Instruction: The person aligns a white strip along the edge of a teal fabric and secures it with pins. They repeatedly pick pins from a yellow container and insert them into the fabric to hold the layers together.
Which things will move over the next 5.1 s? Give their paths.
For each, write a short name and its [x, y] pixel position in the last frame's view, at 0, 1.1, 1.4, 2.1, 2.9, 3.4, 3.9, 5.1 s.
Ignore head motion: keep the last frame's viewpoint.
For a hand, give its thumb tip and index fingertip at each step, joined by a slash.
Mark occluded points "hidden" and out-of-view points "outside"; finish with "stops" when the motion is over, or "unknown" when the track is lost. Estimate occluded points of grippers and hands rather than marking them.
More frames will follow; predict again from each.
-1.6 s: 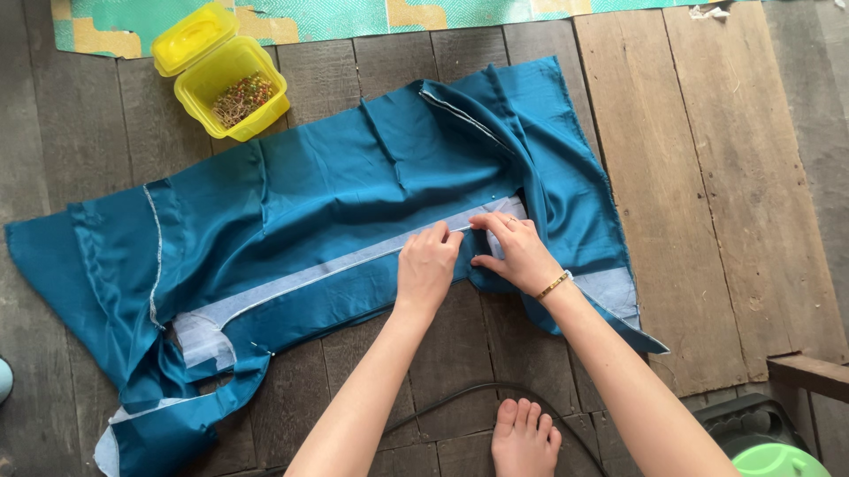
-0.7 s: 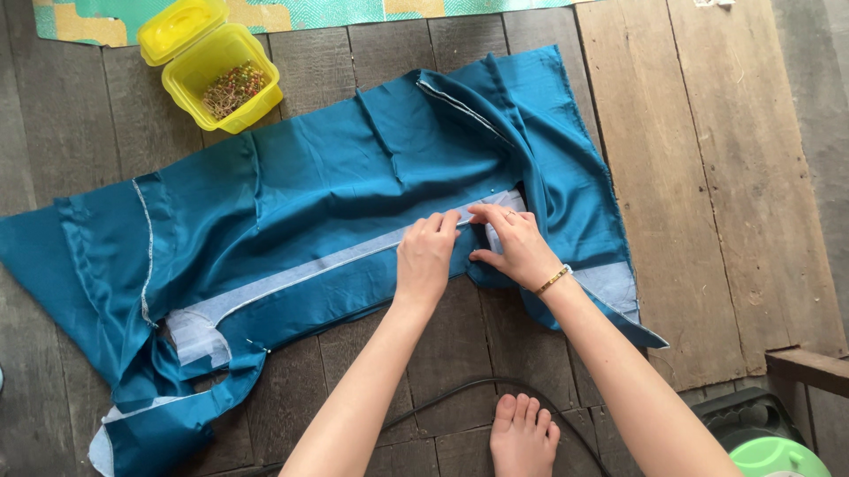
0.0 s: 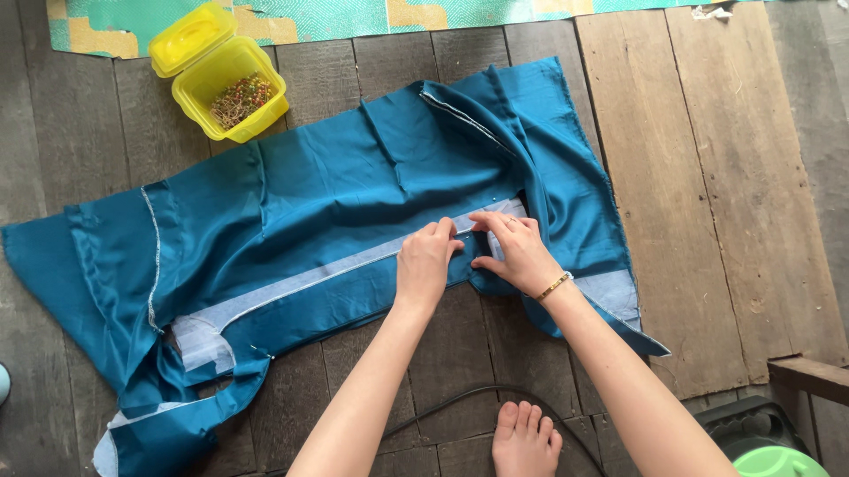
left hand: [462, 242]/[450, 233] [459, 234]/[454, 233] [461, 235]/[457, 235] [461, 238]/[459, 234] [466, 240]/[462, 230] [451, 255]/[461, 231] [478, 267]/[477, 231] [492, 264]/[484, 218]
right hand: [474, 265]/[472, 217] [487, 233]/[484, 202] [485, 237]/[482, 198] [482, 240]/[474, 201] [482, 241]/[467, 202] [487, 239]/[473, 204] [517, 221]/[507, 206] [510, 271]/[517, 260]

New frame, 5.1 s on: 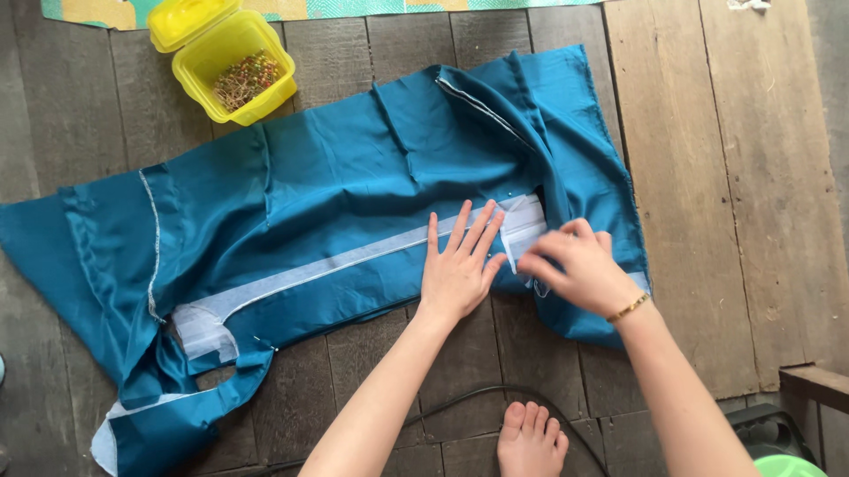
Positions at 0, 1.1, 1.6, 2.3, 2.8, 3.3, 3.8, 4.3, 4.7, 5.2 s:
teal satin garment with white strip: [352, 221] [352, 218] [353, 215] [344, 200] stops
sewing pin: hidden hidden hidden hidden hidden hidden [246, 52] [226, 49] [236, 163] [246, 283]
left hand: [505, 259]/[500, 211] [512, 269]/[497, 207] [513, 271]/[497, 207] [261, 326]/[266, 317] [240, 332]/[227, 311] [246, 328]/[217, 290] [252, 334]/[215, 292] [248, 331]/[211, 299] [244, 337]/[211, 305] [254, 323]/[223, 303]
right hand: [525, 267]/[532, 256] [542, 214]/[528, 200] [540, 194]/[530, 171] [354, 162]/[348, 161] [262, 59]/[257, 56] [273, 67]/[265, 58] [250, 55]/[251, 47] [219, 36]/[233, 34] [227, 12]/outside [259, 280]/[252, 275]

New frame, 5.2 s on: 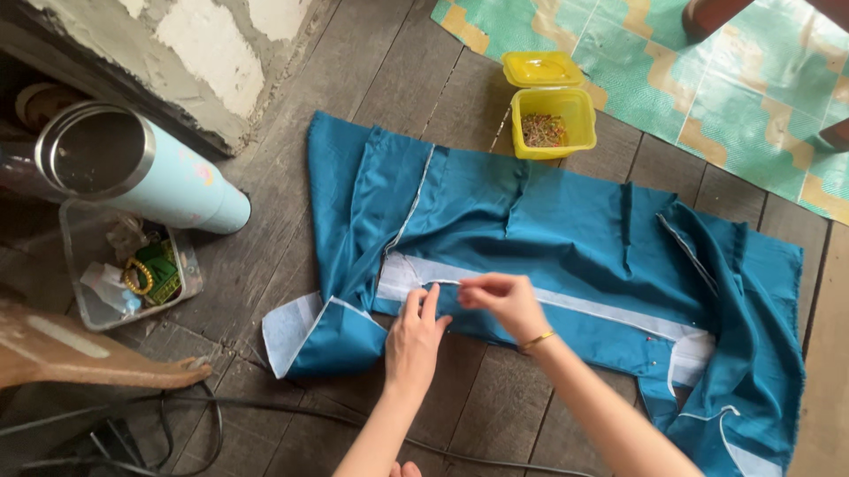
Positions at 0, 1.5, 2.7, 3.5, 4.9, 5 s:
left hand: [449, 319]/[437, 288] [538, 328]/[547, 291] [450, 296]/[446, 252] [448, 293]/[427, 243] [445, 294]/[424, 247] [444, 292]/[419, 246]
right hand: [471, 287]/[464, 280] [650, 315]/[653, 308] [651, 317]/[657, 308] [654, 317]/[665, 295] [704, 340]/[709, 335] [703, 337]/[706, 334]

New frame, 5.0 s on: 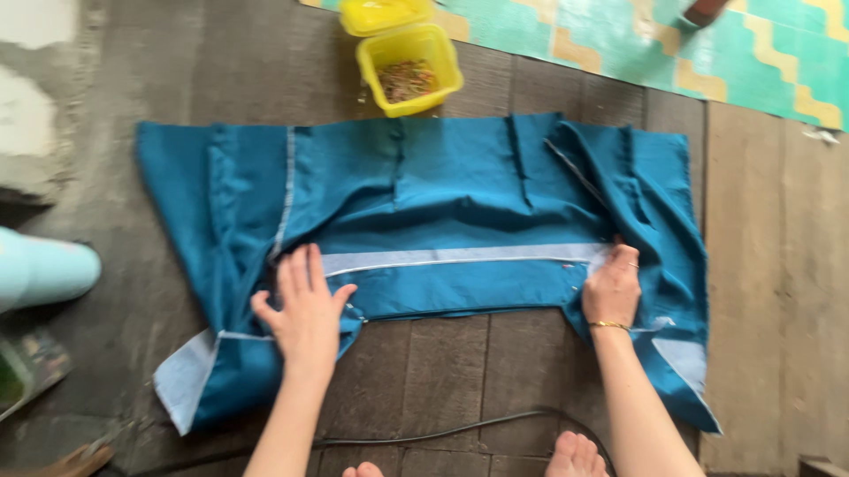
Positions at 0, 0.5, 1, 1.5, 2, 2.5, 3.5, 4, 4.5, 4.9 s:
teal satin garment with white strip: [451, 225] [426, 228] stops
left hand: [353, 287]/[309, 247] [354, 286]/[307, 250] [346, 292]/[293, 252] [345, 293]/[303, 259] stops
right hand: [613, 254]/[615, 250] [487, 230]/[484, 228] [333, 259]/[332, 255] [338, 259]/[332, 257] [337, 258]/[330, 253] [337, 258]/[335, 255] [336, 256]/[334, 253] [335, 256]/[332, 256] stops

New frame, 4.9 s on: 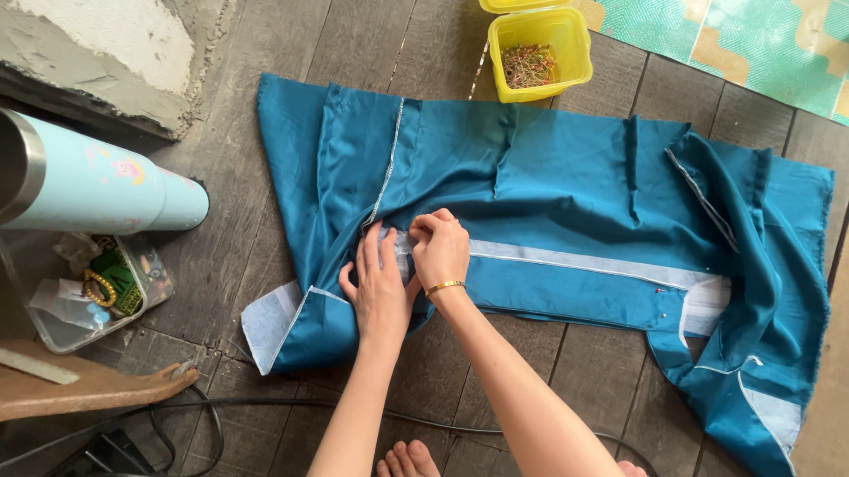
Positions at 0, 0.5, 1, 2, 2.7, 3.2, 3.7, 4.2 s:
left hand: [425, 272]/[392, 232] [422, 273]/[389, 230] [422, 274]/[388, 230] [420, 271]/[387, 230] [421, 271]/[386, 229] [422, 267]/[386, 228] [424, 260]/[392, 218] [433, 255]/[403, 213]
right hand: [416, 229]/[415, 229] [415, 229]/[413, 229] [415, 229]/[414, 228] [411, 229]/[415, 226] [415, 233]/[412, 230] [413, 231]/[413, 230] [435, 188]/[434, 189] [519, 42]/[524, 38]

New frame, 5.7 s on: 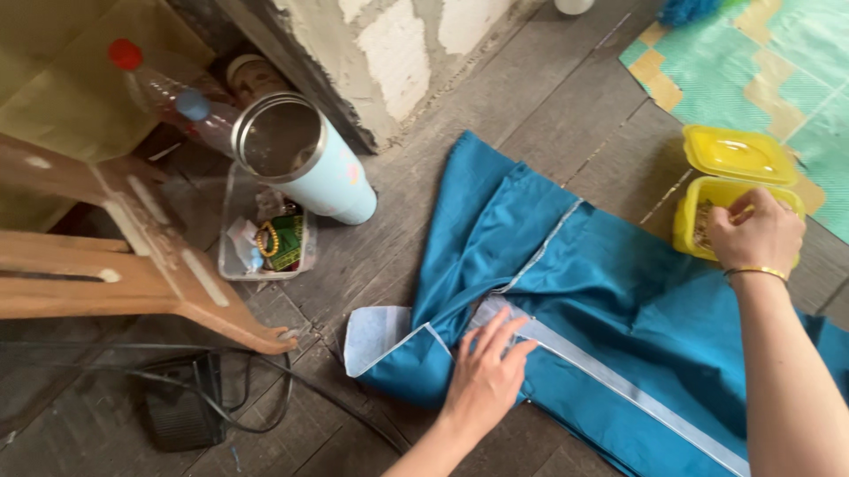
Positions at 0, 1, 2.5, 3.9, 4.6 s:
left hand: [521, 364]/[532, 345] [553, 408]/[546, 355] [542, 389]/[539, 351] [542, 393]/[535, 354] [535, 395]/[529, 352]
right hand: [730, 220]/[736, 222] [567, 365]/[566, 362] [568, 374]/[565, 369] [568, 373]/[562, 373] [566, 379]/[564, 379]

